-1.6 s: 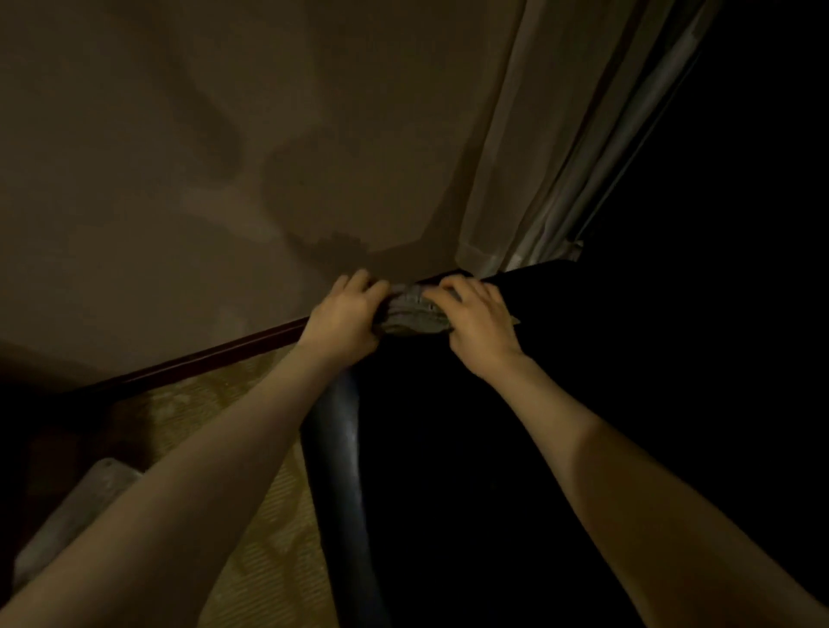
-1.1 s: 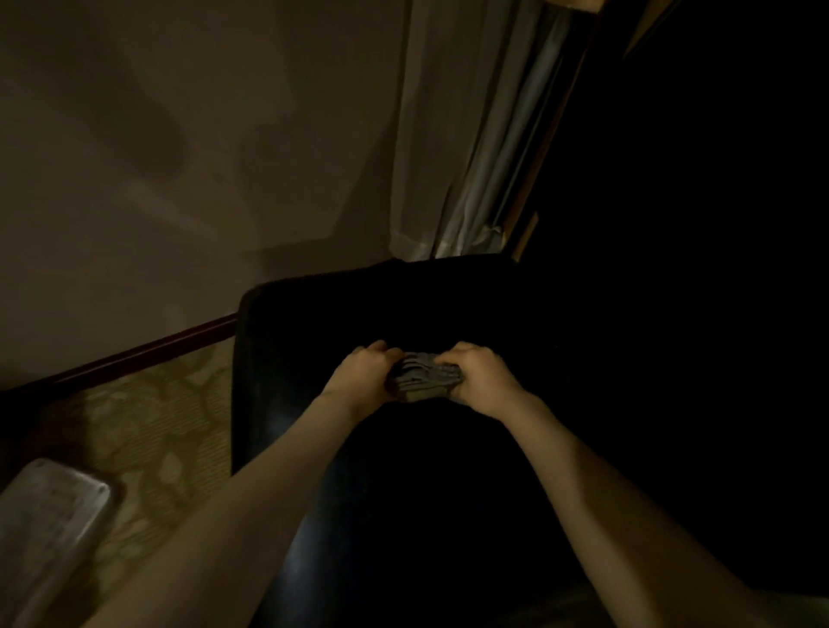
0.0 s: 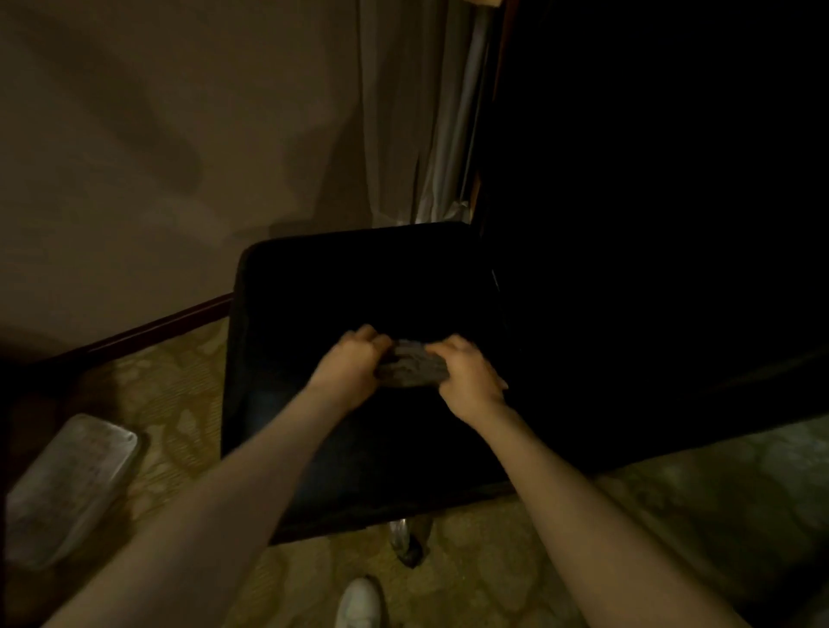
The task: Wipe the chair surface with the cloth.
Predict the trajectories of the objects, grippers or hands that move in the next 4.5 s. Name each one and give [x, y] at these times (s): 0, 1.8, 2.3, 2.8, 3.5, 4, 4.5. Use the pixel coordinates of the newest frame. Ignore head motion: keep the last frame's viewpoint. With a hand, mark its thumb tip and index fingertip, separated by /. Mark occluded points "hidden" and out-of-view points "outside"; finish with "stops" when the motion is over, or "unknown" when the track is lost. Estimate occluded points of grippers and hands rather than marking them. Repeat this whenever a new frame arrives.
grey-green cleaning cloth: [413, 364] [490, 275] [502, 349] [506, 424] [494, 364] [531, 317] [497, 482]
left hand: [382, 371]/[389, 347] [492, 295]/[496, 277] [499, 368]/[502, 353] [495, 439]/[498, 444] [484, 362]/[467, 360] [515, 337]/[504, 335] [492, 337]/[517, 355]
right hand: [446, 372]/[425, 340] [491, 334]/[482, 350] [507, 393]/[506, 387] [505, 476]/[498, 454] [504, 435]/[499, 393] [509, 383]/[519, 373] [526, 470]/[520, 466]

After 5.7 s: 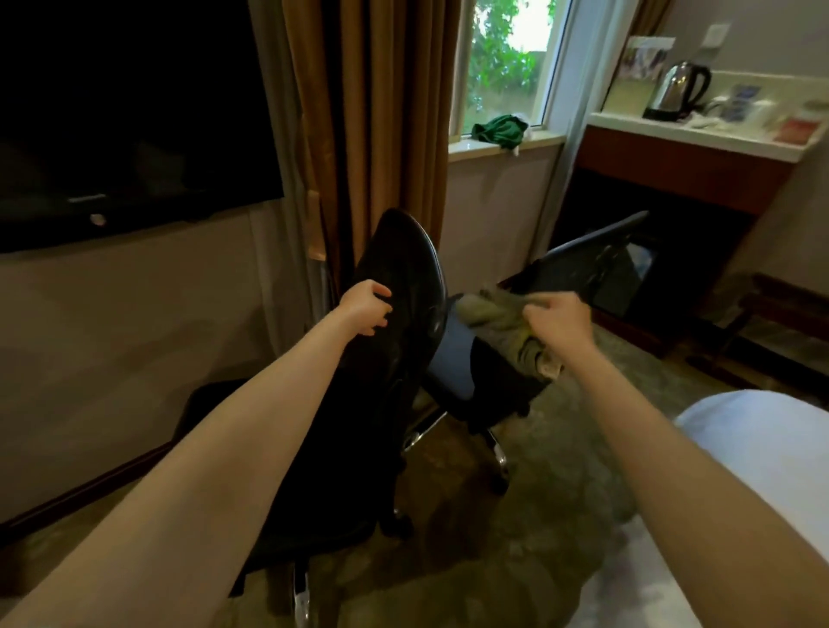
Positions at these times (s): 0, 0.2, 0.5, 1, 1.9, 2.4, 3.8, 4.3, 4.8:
grey-green cleaning cloth: [508, 330] [473, 237] [384, 305] [407, 303] [336, 366] [382, 327] [239, 393] [230, 385] [253, 381]
black swivel office chair: [350, 414] [350, 414] [350, 414] [376, 401] [357, 411] [358, 427] [313, 483] [345, 457] [361, 451]
left hand: [380, 305]/[388, 292] [383, 276]/[360, 241] [398, 313]/[389, 278] [392, 321]/[394, 310] [339, 382]/[331, 376] [376, 349]/[373, 348] [220, 411]/[203, 393] [195, 416]/[194, 402] [216, 418]/[210, 406]
right hand: [530, 304]/[525, 294] [495, 224]/[472, 211] [399, 280]/[379, 279] [420, 327]/[426, 267] [433, 311]/[421, 283] [425, 332]/[410, 309] [335, 404]/[344, 367] [327, 406]/[346, 376] [331, 399]/[307, 384]

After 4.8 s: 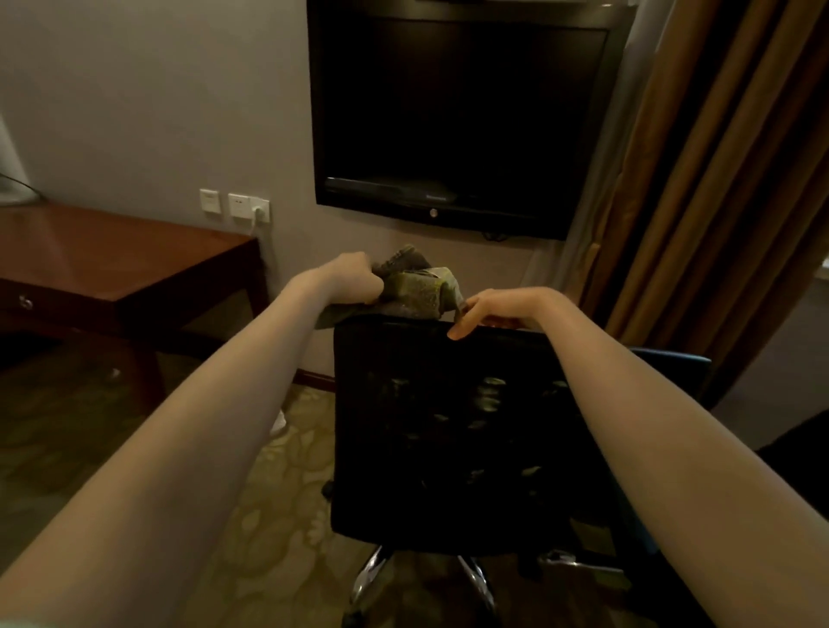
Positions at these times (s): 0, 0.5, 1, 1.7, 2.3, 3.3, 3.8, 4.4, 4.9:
grey-green cleaning cloth: [405, 289] [419, 297] [436, 322] [411, 364] [396, 436] [441, 439] [499, 372] [517, 429] [575, 404]
black swivel office chair: [460, 440] [469, 460] [506, 455] stops
left hand: [371, 292]/[374, 286] [375, 327]/[384, 278] [410, 346]/[405, 311] [395, 383]/[404, 356] [379, 446]/[389, 427] [431, 442]/[443, 425] [474, 393]/[494, 372] [495, 434]/[520, 412] [543, 424]/[565, 415]
right hand: [443, 338]/[443, 328] [466, 334]/[475, 312] [444, 369]/[439, 327] [435, 379]/[418, 364] [416, 456]/[408, 448] [474, 462]/[441, 438] [525, 396]/[514, 374] [546, 452]/[525, 429] [608, 432]/[588, 408]

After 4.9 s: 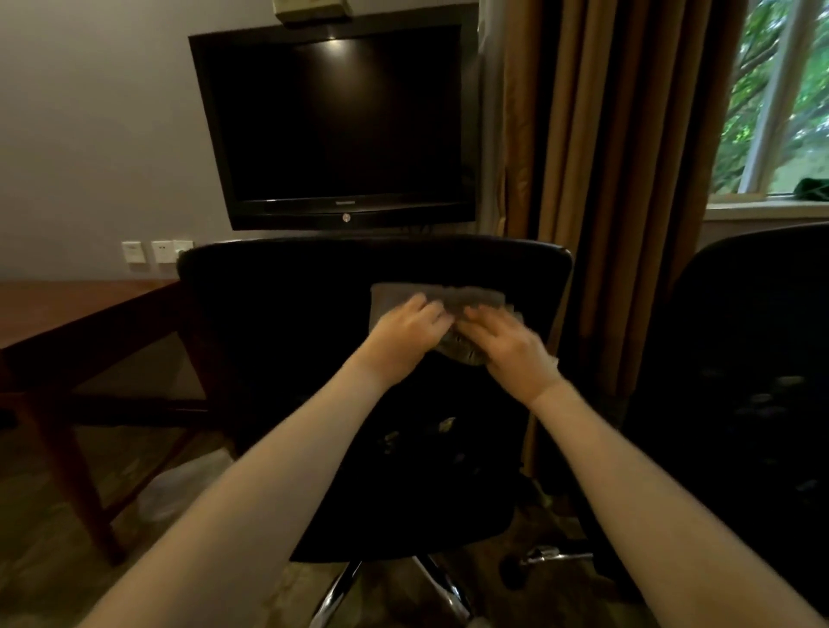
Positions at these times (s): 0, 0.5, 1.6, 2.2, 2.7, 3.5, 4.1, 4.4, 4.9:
grey-green cleaning cloth: [447, 319] [487, 342] [454, 369] [387, 430] [337, 399] [326, 459] [283, 394] [311, 437] [329, 483]
left hand: [416, 344]/[437, 331] [462, 351]/[485, 334] [435, 384]/[451, 374] [365, 453]/[382, 436] [319, 424]/[337, 393] [293, 467]/[315, 448] [257, 419]/[277, 396] [287, 455]/[303, 439] [310, 500]/[320, 491]
right hand: [488, 342]/[464, 322] [514, 361]/[491, 341] [479, 380]/[465, 361] [419, 452]/[402, 426] [372, 401]/[348, 380] [372, 479]/[345, 443] [312, 395]/[295, 381] [343, 442]/[318, 428] [380, 502]/[346, 479]

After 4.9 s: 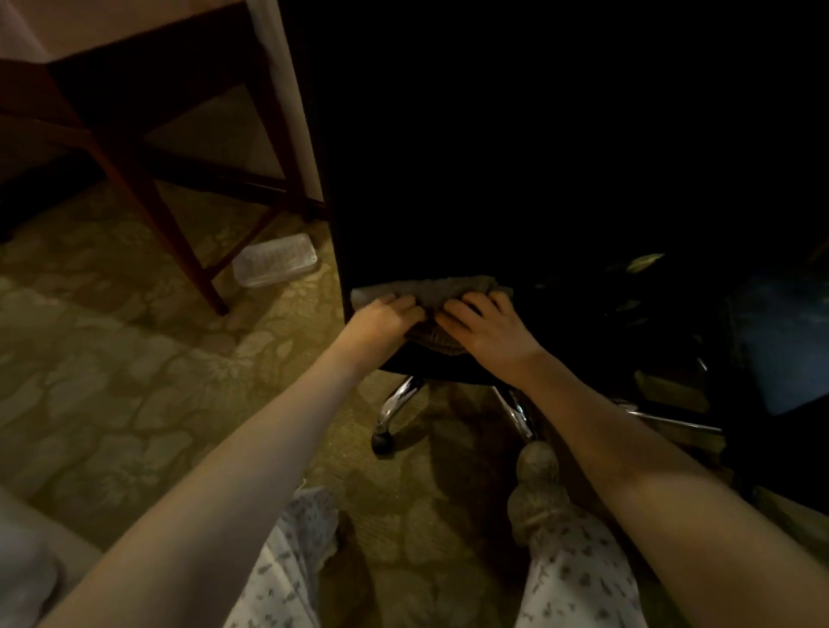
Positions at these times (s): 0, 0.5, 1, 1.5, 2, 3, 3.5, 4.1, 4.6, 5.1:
grey-green cleaning cloth: [431, 308] [498, 305] [513, 322] [652, 255] [622, 296] [682, 301] [605, 350] [761, 242] [574, 333] [609, 306]
left hand: [409, 324]/[420, 315] [460, 345]/[486, 308] [485, 341]/[510, 317] [581, 287]/[621, 263] [560, 336]/[596, 318] [619, 330]/[653, 325] [576, 365]/[606, 351] [707, 296]/[744, 291] [574, 341]/[606, 328] [637, 304]/[668, 302]
right hand: [489, 342]/[452, 308] [538, 310]/[507, 298] [550, 351]/[522, 316] [707, 278]/[692, 241] [659, 325]/[637, 293] [698, 331]/[690, 306] [629, 377]/[623, 346] [755, 284]/[784, 253] [589, 356]/[588, 330] [598, 343]/[620, 301]

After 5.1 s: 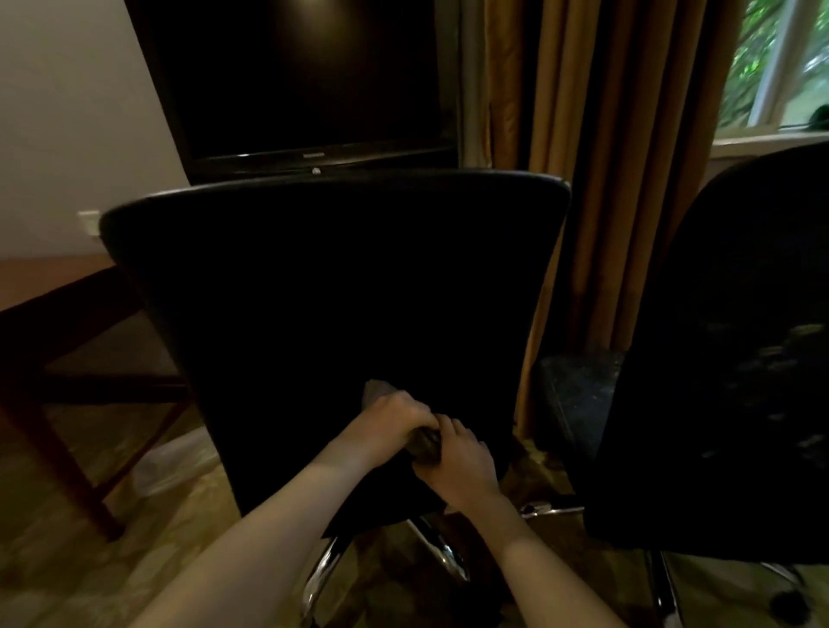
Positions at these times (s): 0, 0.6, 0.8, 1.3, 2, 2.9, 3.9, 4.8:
grey-green cleaning cloth: [412, 425] [515, 301] [533, 236] [455, 368] [463, 308] [454, 290] [689, 295] outside
black swivel office chair: [350, 343] [350, 343] [350, 343] [350, 343] [350, 343] [290, 384] [284, 395] [284, 395]
black swivel office chair: [725, 369] [725, 369] [725, 369] [725, 369] [725, 369] [725, 369] [725, 369] [816, 366]
left hand: [420, 419]/[445, 412] [464, 268]/[489, 233] [441, 226]/[459, 139] [427, 226]/[436, 143] [410, 235]/[421, 148] [342, 258]/[321, 157] [582, 267]/[595, 220] [800, 169]/[792, 123]
right hand: [414, 455]/[426, 418] [515, 320]/[528, 317] [538, 273]/[554, 248] [466, 381]/[462, 347] [486, 320]/[477, 281] [484, 281]/[473, 246] [737, 297]/[745, 264] outside

